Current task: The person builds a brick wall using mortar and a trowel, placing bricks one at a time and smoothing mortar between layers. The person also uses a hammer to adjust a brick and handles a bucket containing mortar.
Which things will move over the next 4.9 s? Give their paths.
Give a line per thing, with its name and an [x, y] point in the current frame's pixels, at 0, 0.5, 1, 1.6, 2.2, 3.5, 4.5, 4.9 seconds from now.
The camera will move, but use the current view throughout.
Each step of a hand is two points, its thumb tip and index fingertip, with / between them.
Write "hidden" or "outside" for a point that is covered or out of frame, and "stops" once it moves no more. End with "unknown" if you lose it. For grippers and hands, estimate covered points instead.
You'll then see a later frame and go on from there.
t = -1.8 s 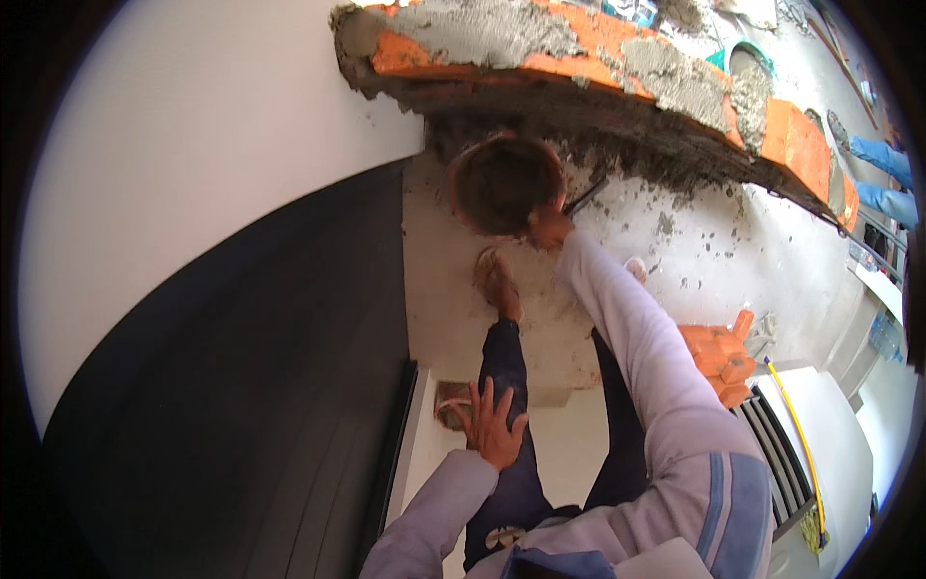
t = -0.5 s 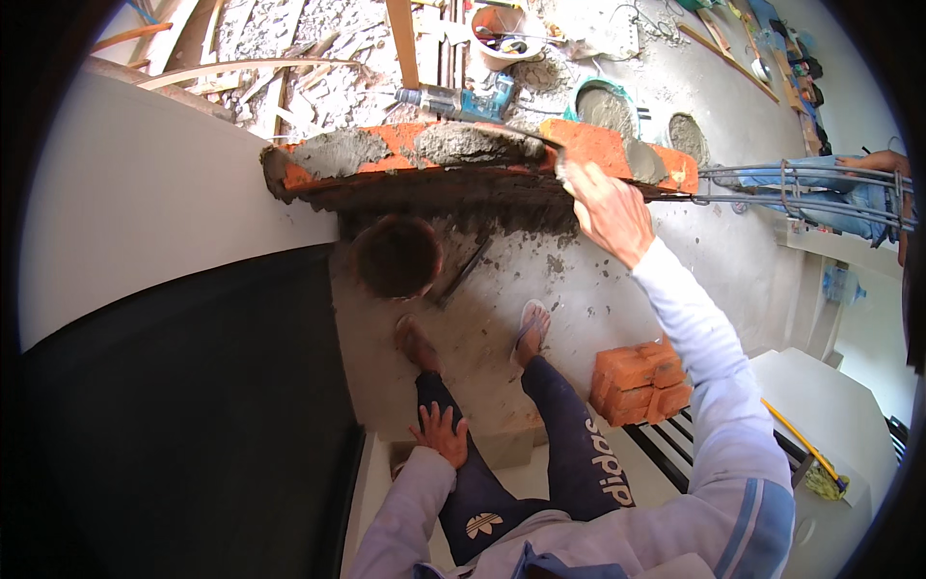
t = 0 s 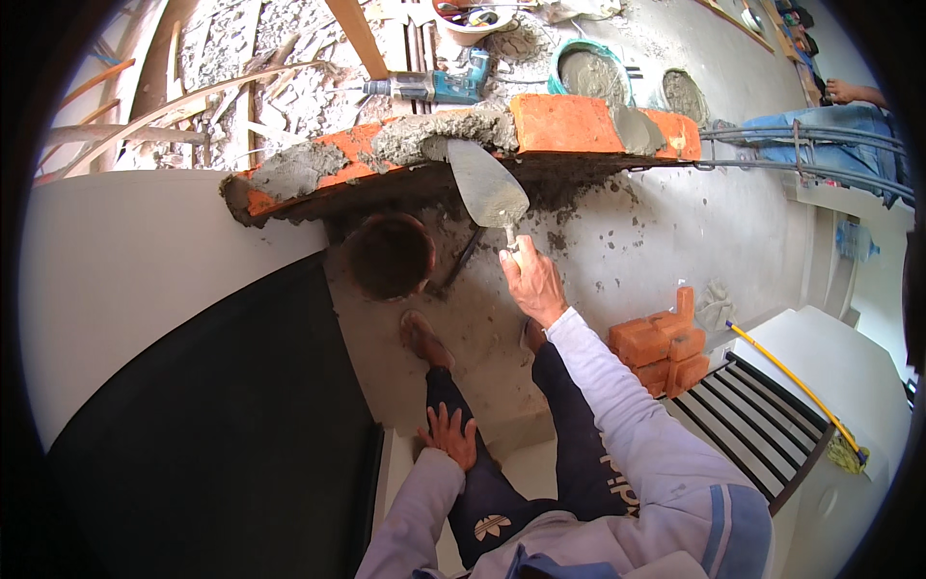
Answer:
steel trowel with wooden handle: [492, 194] [493, 180] [418, 235] [421, 253] [397, 287] [439, 118] [370, 205] [451, 109]
left hand: [472, 424]/[457, 411] [465, 421]/[451, 408] [461, 434]/[448, 419] [452, 448]/[440, 431] [447, 452]/[434, 433] unknown
right hand: [503, 254]/[517, 249] [503, 250]/[519, 244] [440, 304]/[450, 293] [428, 266]/[432, 253] [401, 301]/[407, 296] [472, 207]/[471, 190] [400, 262]/[402, 241] [526, 151]/[511, 125]

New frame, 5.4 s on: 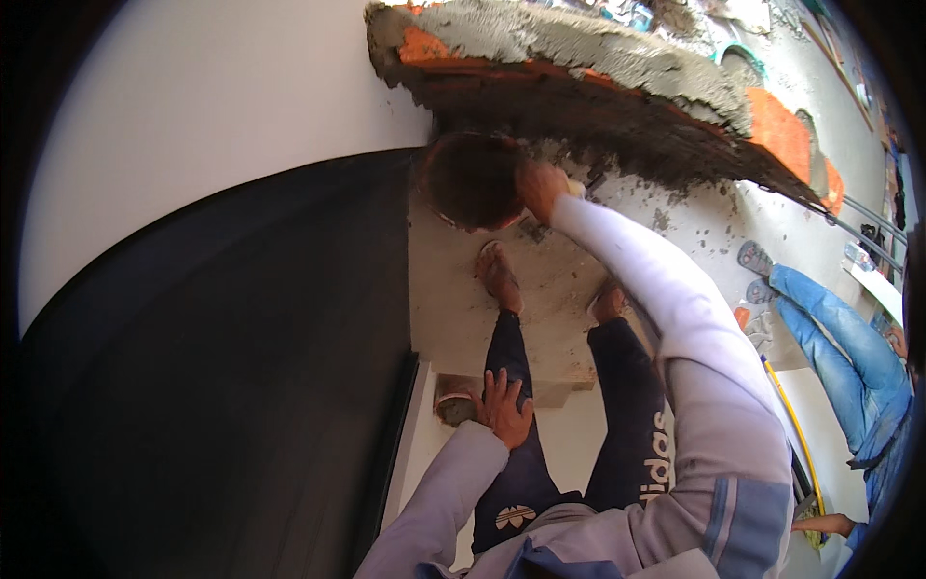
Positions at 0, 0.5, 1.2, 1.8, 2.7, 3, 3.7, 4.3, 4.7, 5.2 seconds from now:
steel trowel with wooden handle: [509, 177] [498, 198] [477, 206] [635, 132] [693, 155] [681, 142] [621, 215] [711, 370] [694, 400] [716, 417]
left hand: [530, 402]/[517, 382] [527, 407]/[516, 386] [529, 408]/[520, 387] [545, 395]/[531, 373] [513, 387]/[505, 363] [501, 393]/[494, 370] [464, 389]/[461, 351] [465, 297]/[480, 255] [666, 393]/[635, 392] [563, 340]/[537, 309]
right hand: [531, 181]/[531, 176] [514, 203]/[513, 195] [493, 234]/[492, 222] [668, 225]/[672, 185] [691, 213]/[695, 211] [690, 193]/[695, 186] [607, 297]/[615, 293] [674, 366]/[673, 366] [677, 380]/[673, 386] [709, 395]/[704, 412]

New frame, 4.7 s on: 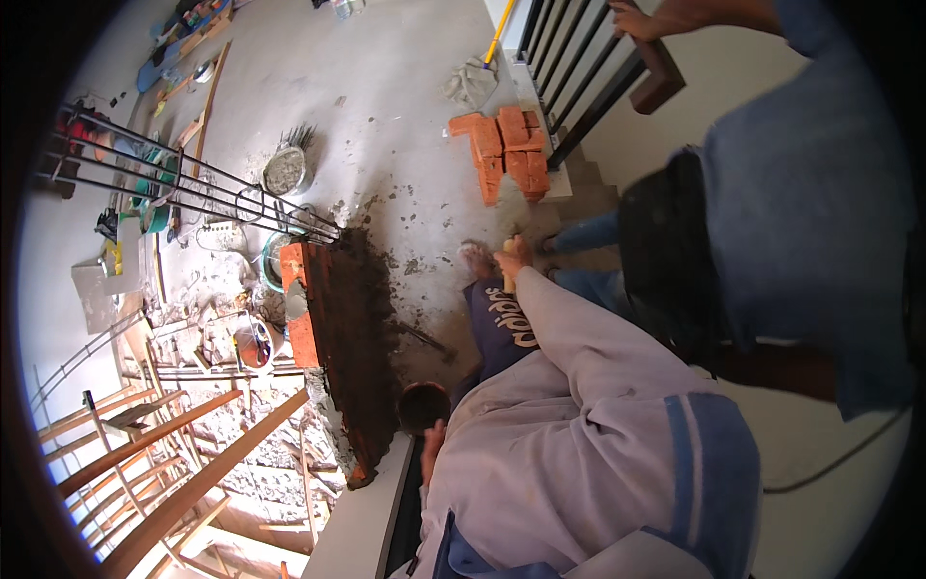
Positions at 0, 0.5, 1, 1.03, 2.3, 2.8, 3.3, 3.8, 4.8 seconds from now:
steel trowel with wooden handle: [511, 211] [539, 132] [533, 116] [536, 110] [364, 329] [467, 353] [400, 343] [299, 408] [305, 416]
orange clay brick: [514, 127] [514, 127] [515, 129] [518, 124] [389, 434] [302, 415] [314, 398] [317, 396] [324, 400]
left hand: [412, 432]/[434, 415] [438, 429]/[436, 430] [429, 310]/[433, 316] [431, 308]/[435, 315] [400, 455]/[379, 436] [321, 428]/[290, 432] [334, 413]/[302, 416] [336, 413]/[303, 408] [344, 422]/[317, 423]
right hand: [492, 255]/[506, 240] [518, 162]/[539, 151] [511, 142]/[531, 136] [515, 137]/[533, 130] [403, 362]/[409, 350] [495, 369]/[492, 363] [450, 373]/[435, 354] [335, 420]/[318, 405] [346, 425]/[329, 415]

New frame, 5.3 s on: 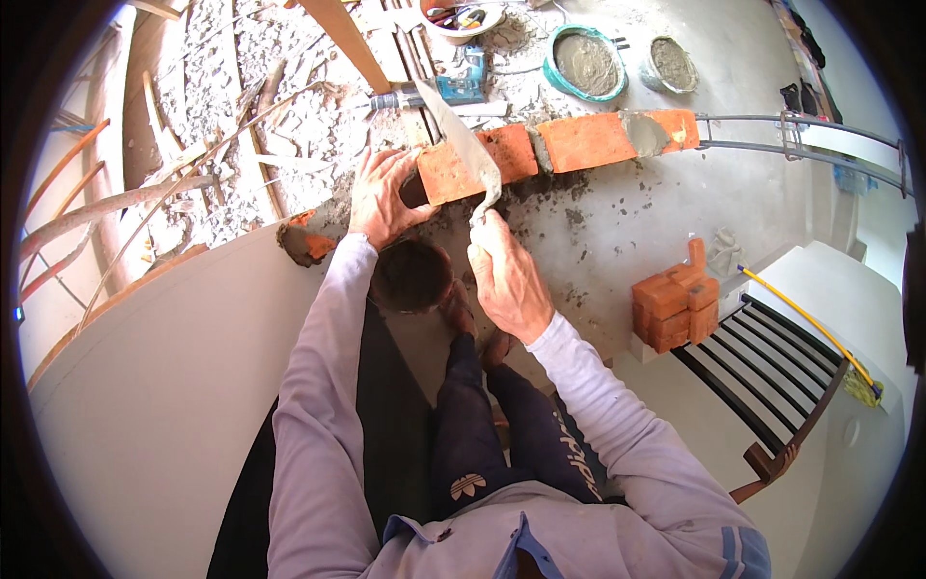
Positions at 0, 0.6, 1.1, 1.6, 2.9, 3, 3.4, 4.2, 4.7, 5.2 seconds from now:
steel trowel with wooden handle: [469, 148] [472, 159] [530, 84] [470, 117] [561, 235] [547, 257] [491, 298] [483, 364] [501, 432] [606, 179]
orange mortar bucket with wire handle: [409, 275] [409, 275] [409, 275] [409, 275] [409, 275] [409, 275] [424, 267] [467, 424] [478, 430] [488, 418]
left hand: [428, 206]/[418, 152] [428, 204]/[417, 150] [508, 235]/[488, 180] [512, 229]/[491, 179] [436, 323]/[425, 314] [435, 324]/[422, 313] [397, 283]/[396, 289] [388, 444]/[405, 421] [391, 463]/[414, 454] [419, 462]/[439, 455]
right hand: [476, 247]/[486, 211] [490, 242]/[497, 212] [583, 115]/[585, 111] [531, 139]/[530, 131] [592, 307]/[594, 288] [584, 319]/[587, 298] [533, 340]/[531, 322] [542, 380]/[539, 362] [572, 441]/[565, 432] [658, 230]/[646, 201]

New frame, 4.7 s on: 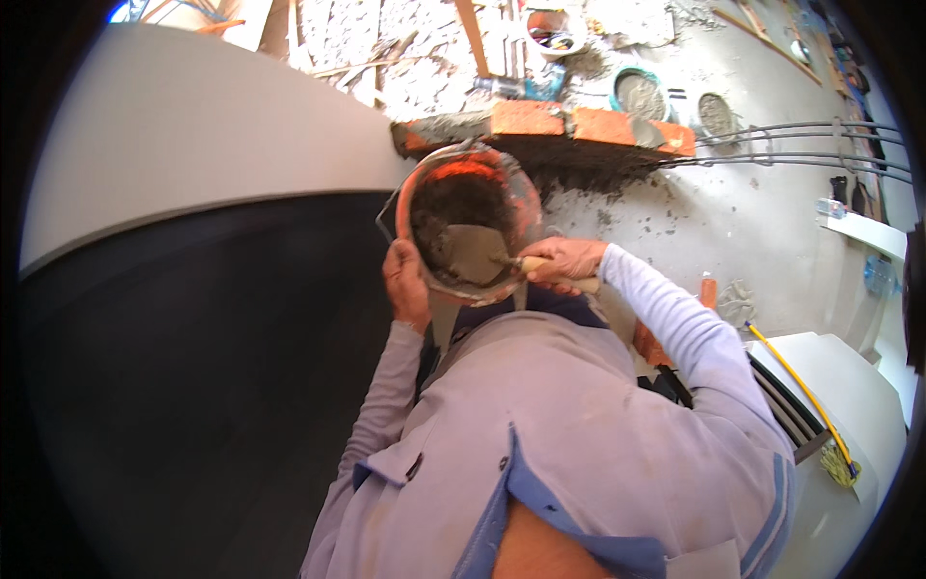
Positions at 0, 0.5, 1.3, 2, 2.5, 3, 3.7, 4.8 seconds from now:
steel trowel with wooden handle: [480, 255] [594, 140] [574, 148] [570, 100] [599, 139] [482, 217] [491, 230] [486, 256]
orange mortar bucket with wire handle: [467, 223] [473, 253] [452, 291] [444, 290] [460, 278] [469, 262] [460, 238] [451, 232]
left hand: [402, 243]/[419, 249] [414, 286]/[430, 291] [397, 331]/[412, 327] [398, 320]/[412, 321] [411, 310]/[421, 306] [403, 274]/[418, 296] [374, 264]/[400, 272] [409, 267]/[428, 281]
right hand: [527, 281]/[525, 282] [628, 182]/[621, 161] [576, 178]/[581, 184] [597, 101]/[601, 99] [626, 165]/[622, 153] [535, 213]/[521, 200] [559, 234]/[544, 217] [541, 270]/[531, 263]

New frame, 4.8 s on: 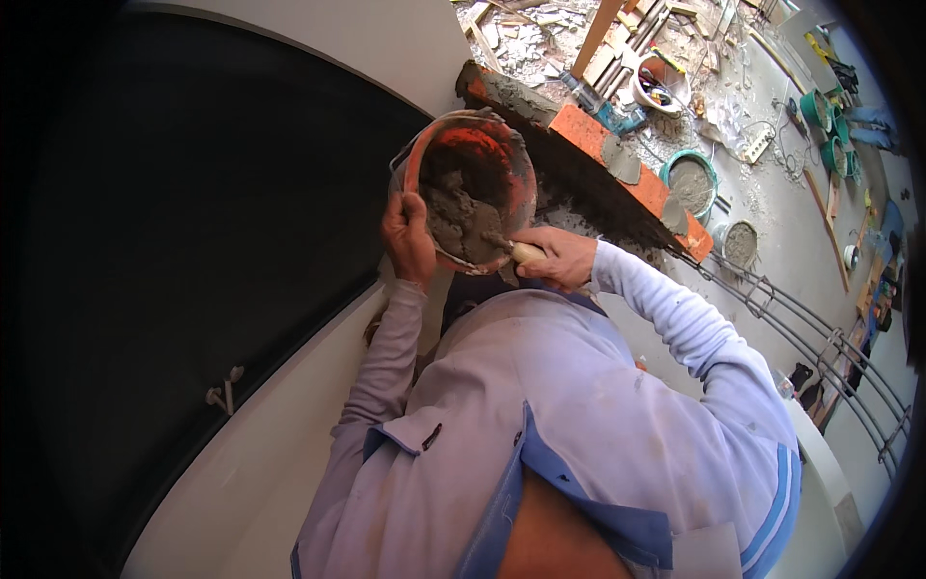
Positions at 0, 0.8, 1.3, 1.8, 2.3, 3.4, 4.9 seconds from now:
steel trowel with wooden handle: [482, 232] [512, 90] [493, 106] [509, 122] [532, 102] [471, 221] [511, 128]
orange mortar bucket with wire handle: [467, 193] [421, 225] [416, 223] [410, 224] [406, 229] [460, 198] [436, 207]
left hand: [411, 198]/[418, 221] [383, 239]/[391, 250] [378, 235]/[379, 250] [374, 233]/[375, 247] [373, 237]/[373, 249] [426, 171]/[406, 191] [406, 205]/[402, 219]
right hand: [520, 274]/[515, 262] [531, 134]/[533, 116] [487, 137]/[487, 146] [508, 166]/[522, 167] [550, 149]/[555, 135] [495, 259]/[501, 254] [500, 161]/[508, 168]

